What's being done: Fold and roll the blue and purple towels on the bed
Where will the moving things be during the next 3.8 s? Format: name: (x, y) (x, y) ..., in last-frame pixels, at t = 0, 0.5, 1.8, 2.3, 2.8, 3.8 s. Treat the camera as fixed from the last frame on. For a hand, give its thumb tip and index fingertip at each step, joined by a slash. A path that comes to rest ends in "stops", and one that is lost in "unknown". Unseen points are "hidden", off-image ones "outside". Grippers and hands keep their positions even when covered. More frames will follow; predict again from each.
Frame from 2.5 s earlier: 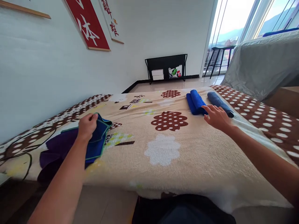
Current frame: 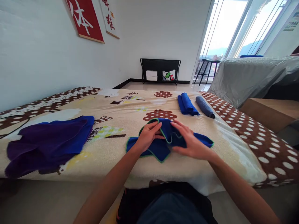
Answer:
blue towel with green edging: (167, 138) (171, 138) hidden (162, 147) (163, 146) (163, 142)
left hand: (163, 124)/(164, 128) (158, 141)/(158, 131) unknown
right hand: (175, 145)/(172, 123) (202, 136)/(192, 122) unknown

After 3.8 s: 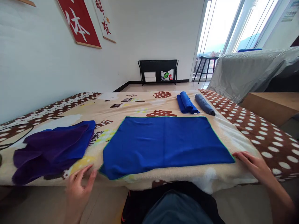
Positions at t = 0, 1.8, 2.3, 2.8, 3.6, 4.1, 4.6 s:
blue towel with green edging: (164, 142) (164, 142) (165, 144) (165, 147) (165, 148) (164, 147) (164, 144)
right hand: (238, 155)/(233, 156) (228, 161)/(228, 158) (239, 161)/(240, 158) (240, 162)/(244, 161) (204, 118)/(205, 116) (204, 113)/(206, 113) (202, 110)/(204, 110)

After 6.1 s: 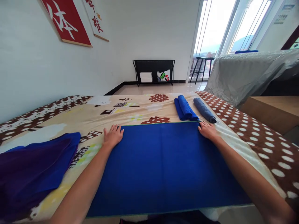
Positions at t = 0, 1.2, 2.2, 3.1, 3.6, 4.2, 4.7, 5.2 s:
blue towel with green edging: (162, 161) (162, 161) (162, 161) (163, 161) (164, 161) (160, 119) (166, 105) (162, 116)
left hand: (123, 130)/(122, 126) (164, 150)/(167, 141) (79, 210)/(77, 191) (162, 124)/(160, 124) (161, 116)/(159, 117) (85, 70)/(82, 71) (77, 72)/(75, 69) (93, 88)/(90, 88)
right hand: (198, 126)/(198, 123) (166, 154)/(163, 143) (245, 194)/(242, 177) unknown

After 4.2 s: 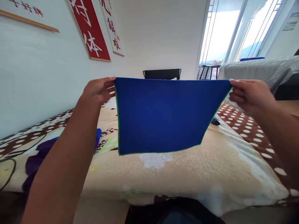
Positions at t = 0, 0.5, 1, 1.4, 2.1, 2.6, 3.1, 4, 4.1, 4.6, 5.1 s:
blue towel with green edging: (166, 115) (171, 104) (168, 115) (167, 106) (172, 152) (171, 155) stops
left hand: (117, 79)/(115, 80) (115, 81)/(113, 79) (119, 91)/(118, 91) (115, 98)/(115, 97) (119, 180)/(124, 178) (147, 170)/(155, 160) (162, 171)/(163, 156) (162, 134)/(162, 128) (159, 134)/(157, 129) (151, 133)/(148, 128) (155, 146)/(154, 139)
right hand: (228, 82)/(241, 86) (227, 68)/(228, 74) (214, 80)/(217, 86) (218, 87)/(220, 92) (231, 181)/(230, 179) (202, 164)/(199, 159) (186, 171)/(188, 158) (168, 136)/(169, 130) (175, 134)/(176, 129) (190, 131)/(192, 126) (190, 144)/(191, 137)

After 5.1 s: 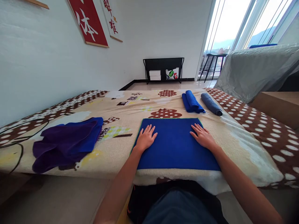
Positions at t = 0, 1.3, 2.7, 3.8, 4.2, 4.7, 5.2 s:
left hand: (156, 134)/(155, 127) (130, 166)/(137, 158) (132, 174)/(136, 160) (121, 170)/(127, 169) (124, 162)/(127, 160) (128, 157)/(128, 154) (127, 158)/(132, 157)
right hand: (191, 133)/(192, 126) (219, 171)/(218, 159) (219, 174)/(215, 162) (232, 173)/(225, 168) (227, 163)/(222, 159) (223, 159)/(220, 155) (221, 160)/(216, 156)

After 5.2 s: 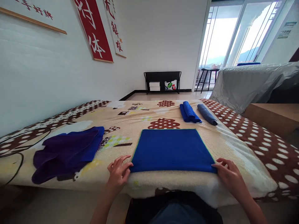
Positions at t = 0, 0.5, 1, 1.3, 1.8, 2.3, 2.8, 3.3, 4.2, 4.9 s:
left hand: (128, 167)/(133, 166) (138, 167)/(142, 164) (154, 178)/(161, 166) (168, 180)/(173, 168) (138, 177)/(142, 165) (130, 171)/(133, 167) (129, 165)/(130, 167) (167, 169)/(172, 161) (129, 167)/(133, 163) (170, 165)/(174, 158)
right hand: (218, 169)/(213, 165) (205, 169)/(201, 163) (189, 181)/(185, 168) (177, 182)/(173, 168) (206, 178)/(204, 165) (216, 173)/(212, 166) (218, 166)/(216, 165) (177, 170)/(171, 160) (218, 167)/(214, 162) (176, 166)/(171, 156)

